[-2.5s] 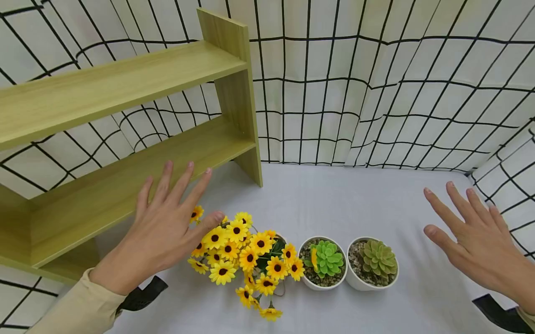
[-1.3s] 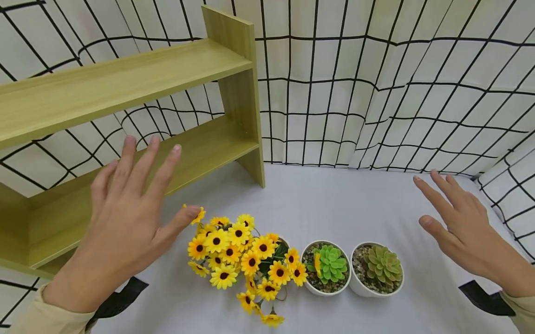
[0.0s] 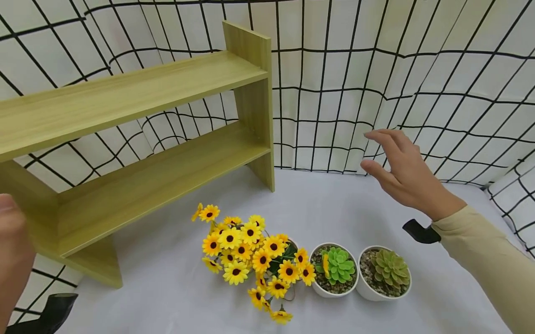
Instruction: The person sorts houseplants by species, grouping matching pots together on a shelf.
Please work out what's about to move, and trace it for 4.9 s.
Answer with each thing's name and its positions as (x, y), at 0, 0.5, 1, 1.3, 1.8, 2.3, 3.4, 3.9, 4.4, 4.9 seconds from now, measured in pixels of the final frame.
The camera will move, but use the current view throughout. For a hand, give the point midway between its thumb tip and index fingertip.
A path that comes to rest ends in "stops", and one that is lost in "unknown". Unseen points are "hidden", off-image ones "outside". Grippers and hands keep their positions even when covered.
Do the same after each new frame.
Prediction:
two-tier wooden shelf: (159, 142) (159, 142) (159, 142) (159, 142) (159, 142) (159, 142) (185, 140) (200, 135) (235, 132) hidden
right hand: (350, 149) (316, 148) (293, 142) (284, 143) (264, 145) (255, 138) (280, 146) (292, 151) (321, 160) unknown

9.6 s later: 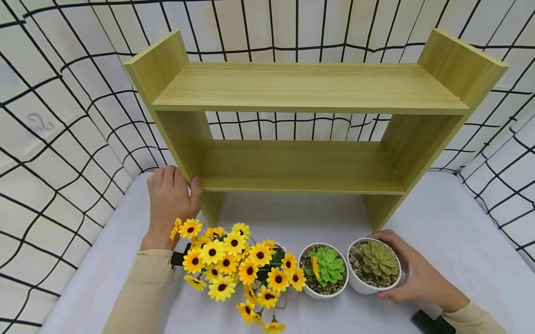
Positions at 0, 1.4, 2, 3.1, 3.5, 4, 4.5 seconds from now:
olive-green succulent in white pot: (374, 266) (379, 246) (383, 227) (367, 187) (354, 174) (330, 167) (302, 146)
right hand: (361, 263) (366, 249) (369, 231) (351, 189) (339, 176) (316, 172) (287, 155)

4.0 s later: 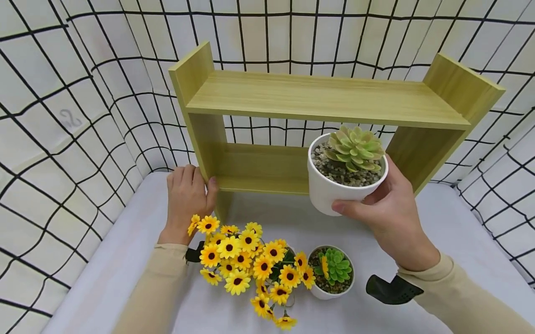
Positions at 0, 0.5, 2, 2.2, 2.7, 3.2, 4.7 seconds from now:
olive-green succulent in white pot: (346, 171) (326, 149) (262, 26) (257, 29) (253, 40) (244, 45) (239, 46)
right hand: (333, 175) (311, 156) (254, 32) (249, 35) (244, 50) (234, 53) (256, 57)

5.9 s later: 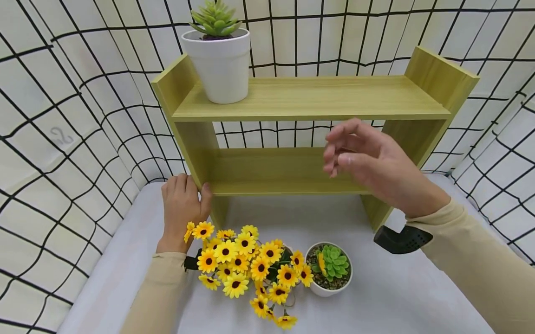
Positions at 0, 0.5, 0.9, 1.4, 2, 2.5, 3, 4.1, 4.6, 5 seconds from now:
bright green succulent in white pot: (329, 269) (329, 269) (329, 269) (329, 269) (329, 269) (329, 268) (328, 265) (335, 236) (341, 229) (349, 222)
right hand: (322, 151) (336, 209) (332, 237) (329, 255) (323, 262) (318, 267) (318, 265) (325, 239) (330, 231) (337, 225)

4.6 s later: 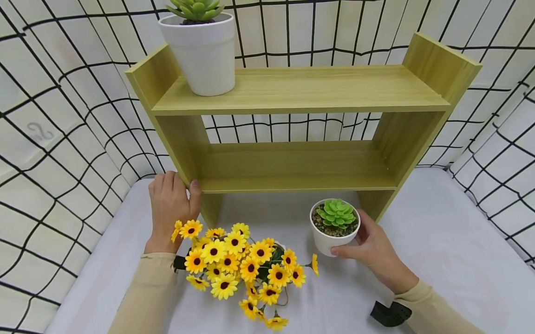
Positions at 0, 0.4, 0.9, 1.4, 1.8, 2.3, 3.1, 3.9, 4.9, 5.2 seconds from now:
bright green succulent in white pot: (335, 226) (344, 220) (347, 225) (367, 204) (385, 179) (420, 134) (440, 65) (411, 49) (389, 46) (384, 42)
right hand: (324, 228) (332, 223) (335, 228) (353, 207) (370, 184) (398, 145) (417, 77) (392, 64) (372, 58) (369, 54)

